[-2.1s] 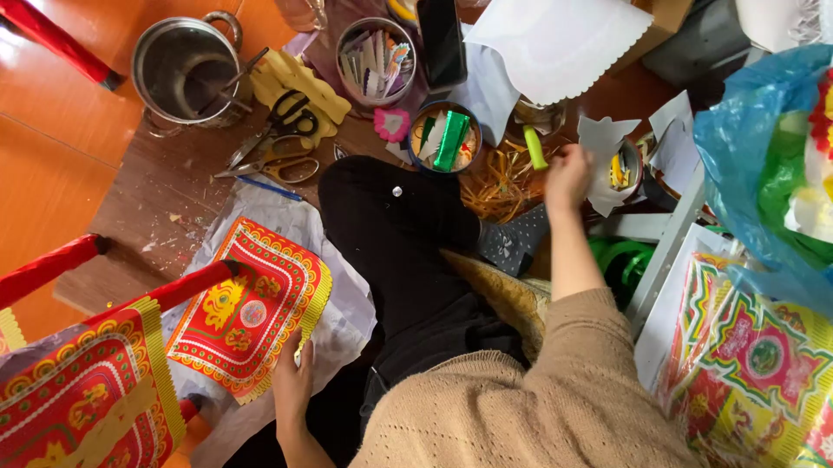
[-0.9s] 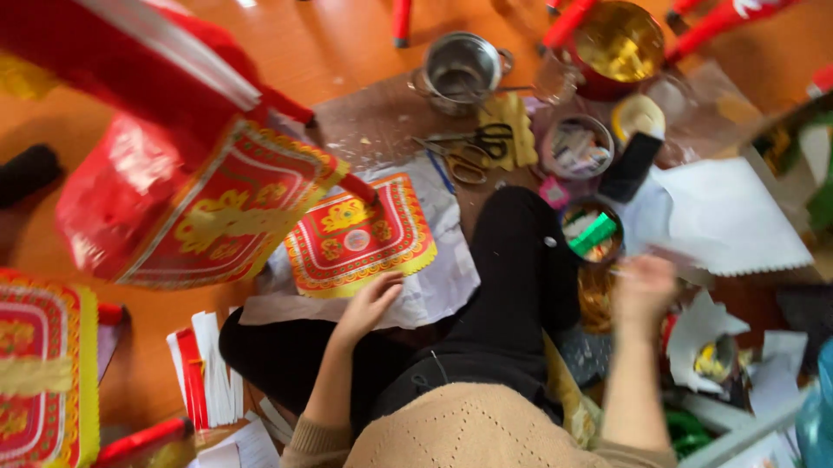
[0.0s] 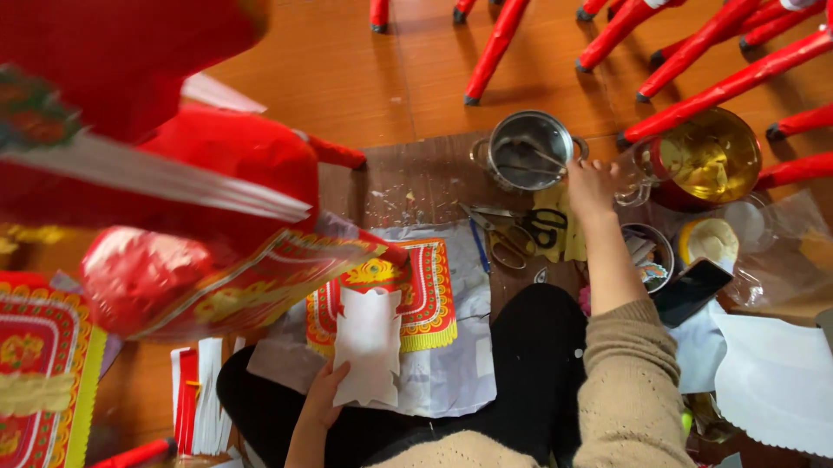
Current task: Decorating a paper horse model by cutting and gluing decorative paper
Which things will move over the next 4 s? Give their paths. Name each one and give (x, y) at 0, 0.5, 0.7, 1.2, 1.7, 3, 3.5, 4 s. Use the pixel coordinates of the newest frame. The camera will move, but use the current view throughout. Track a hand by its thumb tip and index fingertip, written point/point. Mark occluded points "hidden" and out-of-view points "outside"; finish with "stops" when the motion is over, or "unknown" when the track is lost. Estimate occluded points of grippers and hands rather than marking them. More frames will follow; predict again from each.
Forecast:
pink and green paper cutout with white back: (367, 346) (366, 338) (356, 317) (352, 305) (308, 319) (349, 308) (338, 310) (338, 312)
long thin glue brush: (544, 156) (530, 179) (524, 184) (404, 325) (348, 301) (383, 281) (364, 291) (388, 275)
left hand: (347, 366)/(352, 352) (348, 353)/(345, 332) (349, 313)/(318, 293) (383, 318)/(370, 302) (338, 298)/(342, 300) (350, 309)/(351, 314) (351, 304)/(346, 313) (346, 308)/(342, 317)
right hand: (573, 175)/(572, 169) (546, 190)/(547, 177) (542, 212)/(541, 206) (437, 357)/(422, 335) (385, 334)/(372, 311) (395, 311)/(386, 290) (381, 316)/(378, 304) (404, 308)/(400, 285)

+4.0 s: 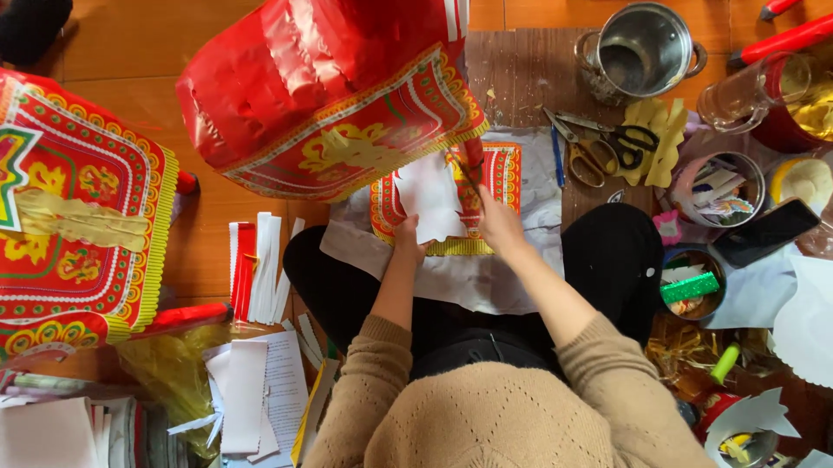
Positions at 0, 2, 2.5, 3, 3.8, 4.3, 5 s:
pink and green paper cutout with white back: (429, 199) (456, 250) (359, 280) (194, 113) (224, 101) (261, 108) (237, 96)
long thin glue brush: (469, 177) (655, 108) stops
left hand: (418, 207)/(407, 219) (417, 245)/(425, 249) (344, 262)/(337, 245) (169, 105)/(155, 107) (233, 116)/(198, 77) (313, 154)/(216, 81) (317, 165)/(221, 81)
right hand: (483, 211)/(480, 189) (485, 231)/(480, 212) (407, 260)/(399, 235) (235, 65)/(219, 40) (260, 51)/(259, 47) (190, 56)/(227, 62) (296, 149)/(261, 78)

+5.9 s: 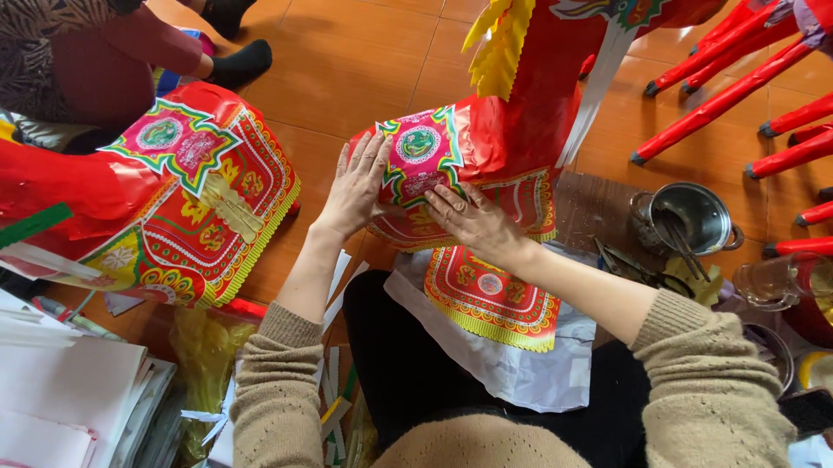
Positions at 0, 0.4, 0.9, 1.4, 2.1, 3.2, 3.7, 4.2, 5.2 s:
red paper horse with yellow mane: (488, 156) (488, 156) (445, 148) (451, 149) (587, 101) (543, 88) (532, 88) (528, 92) (529, 95)
pink and green paper cutout with white back: (418, 147) (560, 54) stops
long thin glue brush: (687, 250) (687, 250) (687, 250) (687, 250) (687, 250) (682, 221) (662, 177) (642, 159) (629, 119)
left hand: (400, 214)/(389, 140) (351, 216)/(308, 166) (503, 289)/(496, 267) (492, 288)/(485, 277) (490, 213)/(479, 198) (457, 255)/(451, 245) (475, 218)/(453, 199) (473, 208)/(458, 196) (466, 225)/(449, 226)
right hand: (451, 224)/(427, 203) (503, 267)/(497, 249) (510, 257)/(518, 223) (520, 211)/(518, 196) (570, 222)/(587, 210) (683, 247)/(681, 237) (663, 248)/(665, 216) (639, 231)/(644, 200) (621, 139)/(634, 126)

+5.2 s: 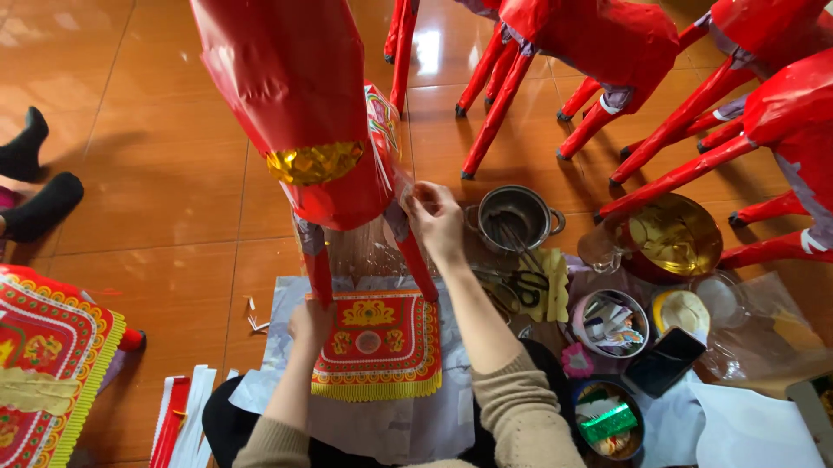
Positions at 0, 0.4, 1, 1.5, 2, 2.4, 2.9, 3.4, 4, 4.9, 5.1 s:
red paper horse with yellow mane: (338, 169) (335, 175) (334, 179) (336, 177) (334, 180) (350, 182) (355, 169) (343, 161) (358, 163) (342, 166) (365, 155)
long thin glue brush: (402, 182) (399, 157) (394, 165) (399, 167) (394, 163) hidden hidden hidden hidden (516, 250) (502, 254)
left hand: (334, 303)/(321, 309) (324, 282)/(305, 282) (328, 278)/(308, 279) (329, 278)/(311, 281) (330, 281)/(311, 278) (316, 293)/(308, 279) (332, 193)/(247, 105) (348, 185)/(298, 125) (345, 183)/(282, 112) (227, 158)/(253, 141) (243, 113)/(286, 105)
right hand: (405, 200)/(412, 185) (404, 187)/(401, 170) (391, 202)/(386, 181) (388, 219)/(387, 190) (397, 177)/(394, 148) (416, 253)/(429, 228) (320, 181)/(308, 126) (259, 185)/(224, 143) (321, 166)/(311, 110) (527, 268)/(528, 256) (526, 265)/(527, 256)

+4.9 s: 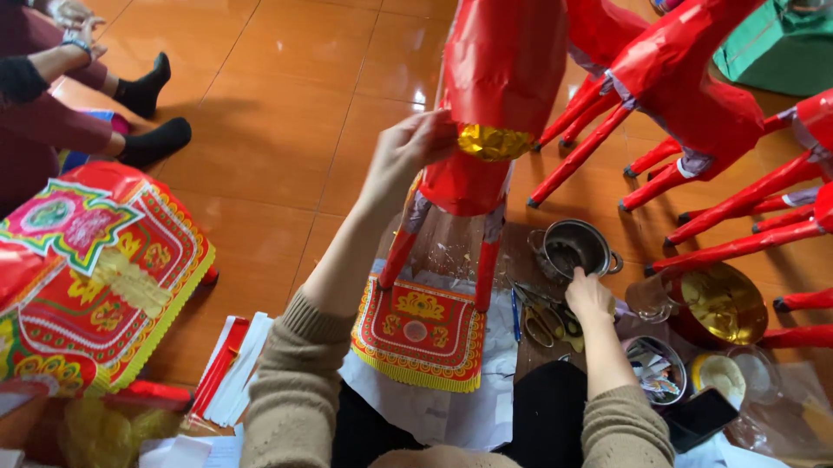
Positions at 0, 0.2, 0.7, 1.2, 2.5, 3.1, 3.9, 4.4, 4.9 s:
red paper horse with yellow mane: (475, 149) (484, 147) (489, 152) (488, 153) (497, 147) (485, 146) (490, 139) stops
long thin glue brush: (577, 264) (568, 263) (518, 252) (463, 285) (468, 180) (495, 239) hidden hidden hidden
left hand: (431, 114)/(446, 107) (443, 85)/(468, 88) (457, 96)/(450, 94) (460, 98)/(449, 99) (453, 82)/(468, 66) (444, 92)/(464, 95) (453, 94)/(462, 96) (467, 95)/(469, 91) (464, 88)/(473, 70)
right hand: (578, 285)/(580, 275) (582, 280)/(582, 273) (530, 304)/(520, 289) (473, 325)/(464, 309) (475, 227)/(461, 213) (502, 287)/(502, 269) (596, 94)/(602, 60) (577, 13)/outside (574, 19)/outside

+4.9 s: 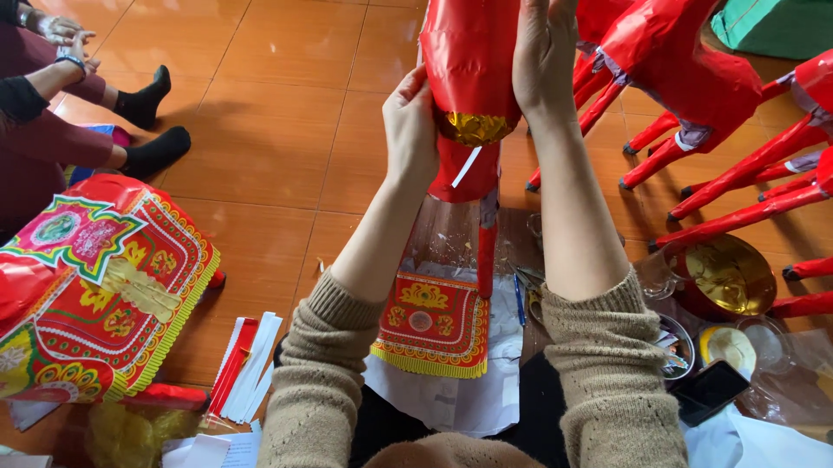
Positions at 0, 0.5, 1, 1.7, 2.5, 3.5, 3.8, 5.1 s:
left hand: (432, 79)/(441, 59) (395, 53)/(457, 39) (403, 40)/(471, 54) (398, 43)/(465, 61) outside outside outside outside
right hand: outside outside outside outside outside outside outside (501, 3)/outside

